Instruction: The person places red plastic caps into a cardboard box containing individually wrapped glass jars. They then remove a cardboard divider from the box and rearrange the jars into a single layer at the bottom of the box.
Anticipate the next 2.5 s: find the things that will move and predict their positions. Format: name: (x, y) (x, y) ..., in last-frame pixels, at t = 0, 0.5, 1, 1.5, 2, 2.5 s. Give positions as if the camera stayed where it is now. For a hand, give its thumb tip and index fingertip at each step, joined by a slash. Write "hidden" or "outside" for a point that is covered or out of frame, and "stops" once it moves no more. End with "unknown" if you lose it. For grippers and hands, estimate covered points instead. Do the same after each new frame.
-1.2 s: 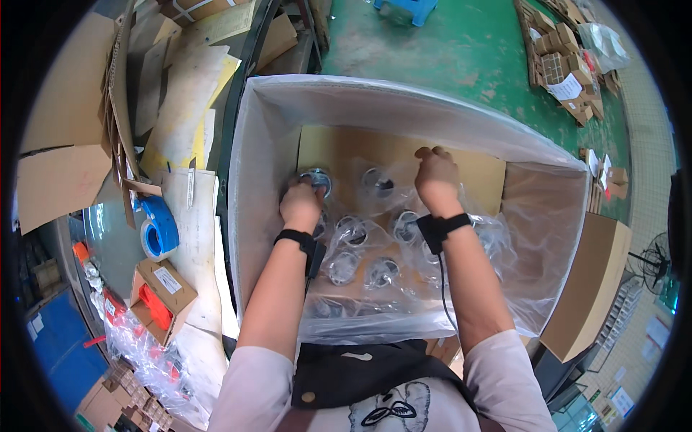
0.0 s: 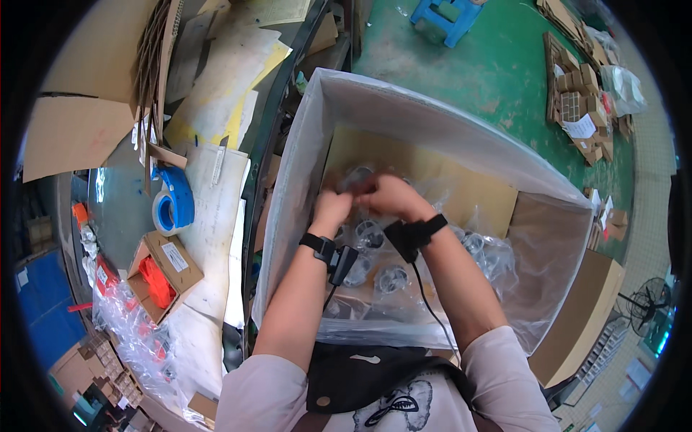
left hand: (347, 180)/(342, 183) (343, 194)/(327, 175) (329, 224)/(324, 219) (327, 240)/(324, 237) (321, 225)/(328, 240) (334, 229)/(329, 233)
right hand: (357, 198)/(365, 202) (385, 163)/(383, 159) (348, 219)/(350, 215) (349, 223)/(350, 221) (339, 219)/(337, 213) (351, 192)/(348, 182)

